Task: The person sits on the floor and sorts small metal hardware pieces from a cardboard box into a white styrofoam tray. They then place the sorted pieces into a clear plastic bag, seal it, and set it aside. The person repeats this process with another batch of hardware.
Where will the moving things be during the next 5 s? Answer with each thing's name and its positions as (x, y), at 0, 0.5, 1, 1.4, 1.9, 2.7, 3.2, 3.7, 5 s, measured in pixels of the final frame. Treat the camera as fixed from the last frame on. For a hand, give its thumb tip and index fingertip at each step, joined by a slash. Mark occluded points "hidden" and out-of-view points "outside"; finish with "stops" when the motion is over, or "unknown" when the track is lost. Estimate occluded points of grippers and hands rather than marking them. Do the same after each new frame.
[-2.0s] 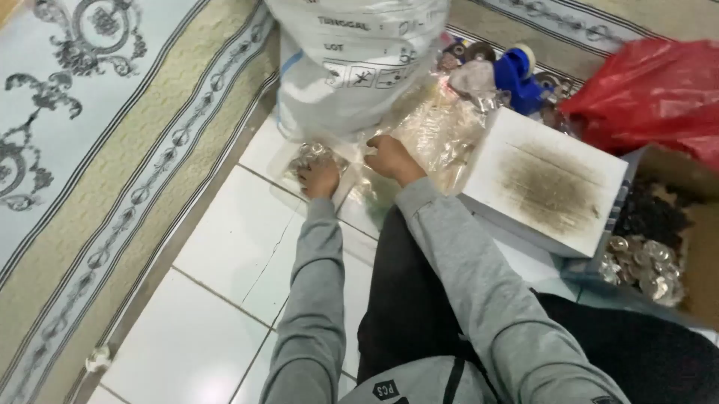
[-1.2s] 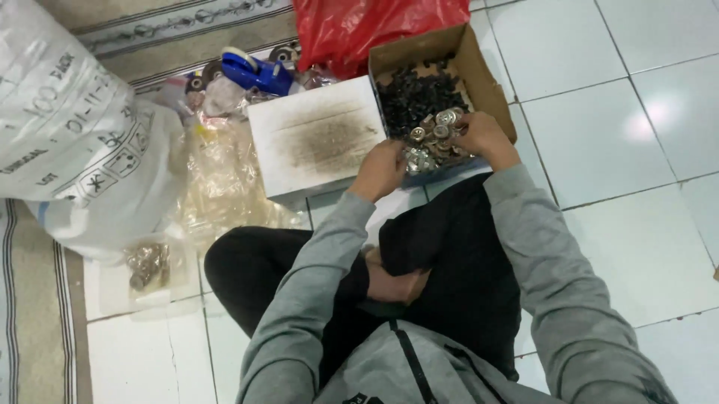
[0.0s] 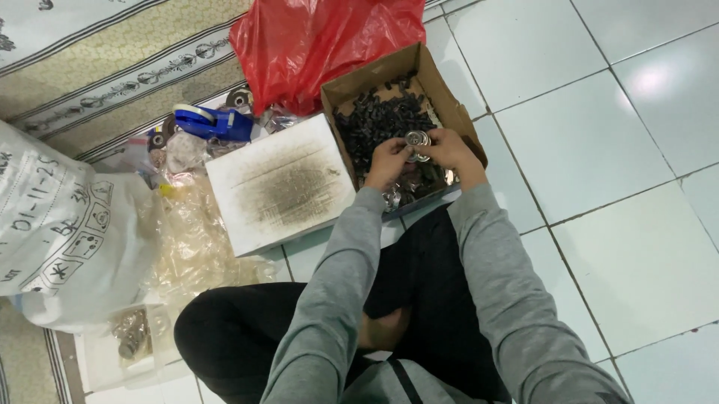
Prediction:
bunch of round silver metal discs: (417, 140) (401, 147) (306, 170) (288, 178) (297, 181) stops
bunch of round silver metal discs: hidden hidden hidden hidden hidden (425, 141) (425, 141) (420, 146) (309, 171)
left hand: (416, 148)/(414, 143) (396, 145)/(396, 140) (304, 171)/(301, 164) (288, 176)/(286, 169) (331, 167)/(329, 157) (396, 164)/(403, 151) (390, 164)/(402, 153) (401, 153)/(406, 142) (302, 172)/(299, 170)
right hand: (416, 148)/(422, 142) (404, 143)/(406, 140) (314, 167)/(317, 160) (297, 181)/(300, 167) (409, 141)/(411, 131) (425, 173)/(414, 155) (420, 179)/(411, 162) (417, 153)/(421, 156) (325, 163)/(332, 164)

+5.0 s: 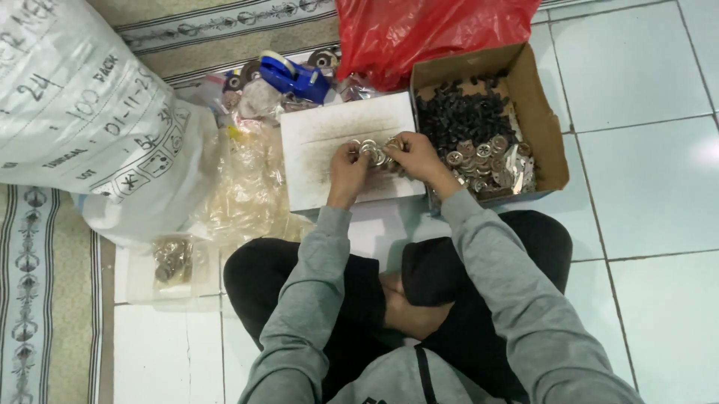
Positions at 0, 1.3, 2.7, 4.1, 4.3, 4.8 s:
bunch of round silver metal discs: hidden (470, 147) (476, 150) (477, 143) (431, 143) (369, 137)
left hand: (366, 149)/(362, 146) (430, 165)/(434, 154) (472, 152)/(472, 135) (484, 140)/(476, 137) (437, 140)/(429, 139) (364, 139)/(360, 132)
right hand: (390, 146)/(396, 148) (480, 155)/(477, 137) (488, 148)/(485, 138) (485, 141)/(483, 142) (443, 143)/(442, 141) (375, 140)/(371, 134)

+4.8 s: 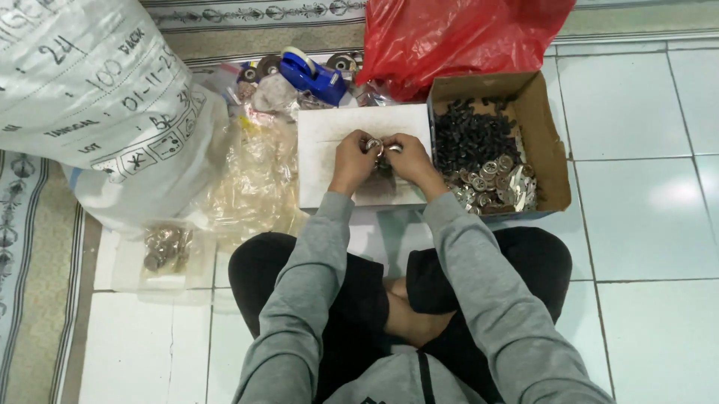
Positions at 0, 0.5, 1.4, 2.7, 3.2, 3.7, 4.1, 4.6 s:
bunch of round silver metal discs: (381, 164) (381, 164) (381, 153) (384, 150) (382, 151) (381, 153) stops
left hand: (377, 147)/(372, 140) (366, 142)/(362, 135) (372, 161)/(377, 157) (387, 172)/(384, 144) (387, 173)/(383, 141) (392, 182)/(380, 147) (414, 246)/(411, 234) (402, 252)/(394, 240)
right hand: (385, 150)/(381, 143) (382, 154)/(389, 149) (395, 161)/(397, 149) (392, 162)/(394, 156) (447, 152)/(448, 148) (502, 166)/(498, 165) (487, 175)/(489, 170) (400, 214)/(400, 202)

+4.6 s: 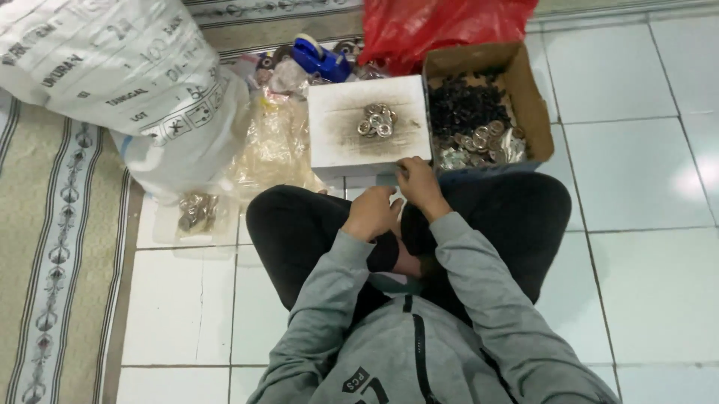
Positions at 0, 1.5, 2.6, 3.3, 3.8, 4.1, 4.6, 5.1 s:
small clear plastic bag: hidden (362, 129) (384, 164) (379, 175) (391, 169) (390, 160) (381, 169) (394, 164)
left hand: (398, 199)/(391, 192) (326, 120)/(340, 121) (381, 169)/(372, 159) (371, 170)/(373, 166) (392, 181)/(386, 172) (377, 178)/(374, 170) (380, 171)/(384, 172) (388, 172)/(380, 166)
right hand: (398, 173)/(398, 163) (379, 129)/(379, 130) (389, 165)/(390, 152) (388, 182)/(385, 180) (395, 181)/(397, 150) (407, 162)/(414, 149) (398, 167)/(395, 158) (399, 177)/(405, 147)

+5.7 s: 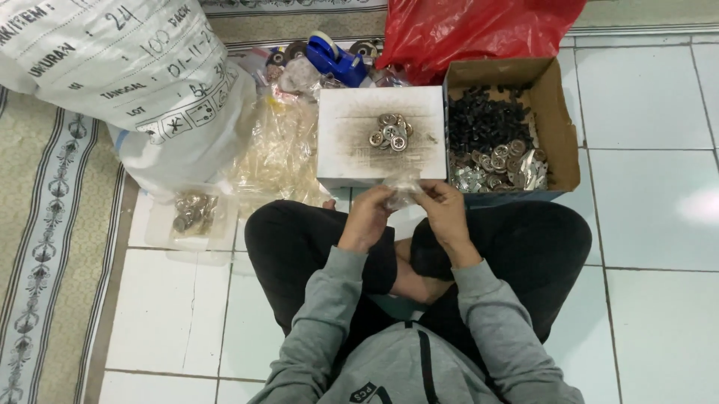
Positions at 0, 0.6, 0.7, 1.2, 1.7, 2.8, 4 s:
bunch of round silver metal discs: (391, 132) (391, 132) (391, 132) (397, 134) (391, 136) (379, 113) (376, 142)
small clear plastic bag: (403, 191) (404, 175) (400, 170) (377, 131) (371, 127) stops
left hand: (393, 190)/(393, 186) (390, 190)/(386, 174) (383, 183)/(381, 165) (358, 127)/(359, 127) (357, 130)/(355, 129) (364, 127)/(365, 127) (348, 123)/(343, 118)
right hand: (412, 192)/(414, 182) (423, 182)/(428, 160) (418, 186)/(418, 166) (400, 138)/(420, 127) (395, 139)/(405, 129) (380, 114)/(382, 105) (385, 127)/(399, 109)

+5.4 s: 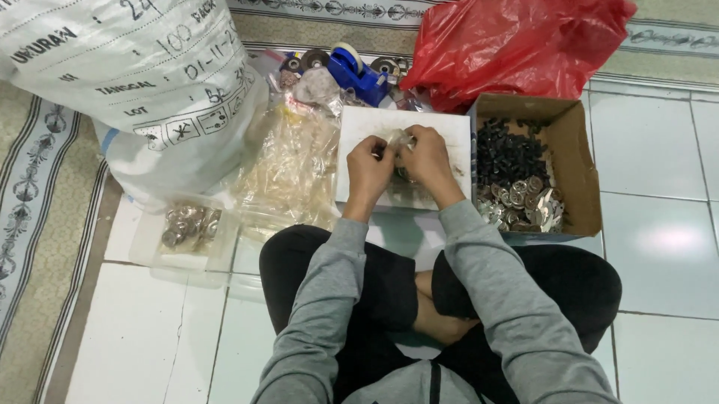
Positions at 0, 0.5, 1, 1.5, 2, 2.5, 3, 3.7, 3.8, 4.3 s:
bunch of round silver metal discs: (402, 146) (409, 153) (399, 168) (399, 173) (405, 173) hidden hidden hidden hidden hidden
small clear plastic bag: (397, 147) (392, 148) (394, 151) (397, 157) (402, 157) (399, 161) (390, 159) (393, 161) (394, 161) (423, 139)
left hand: (390, 148)/(388, 146) (377, 147)/(377, 148) (377, 146)/(377, 145) (383, 145)/(382, 145) (378, 143)/(379, 143) (386, 151)/(384, 143) (379, 146)/(381, 139) (377, 156)/(379, 148) (380, 159)/(383, 149) (406, 130)/(410, 119)
right hand: (403, 145)/(406, 134) (398, 173)/(420, 131) (413, 148)/(409, 141) (407, 130)/(407, 124) (417, 149)/(421, 132) (408, 171)/(412, 156) (394, 154)/(401, 144) (405, 161)/(405, 152) (399, 166)/(402, 154) (435, 130)/(432, 118)

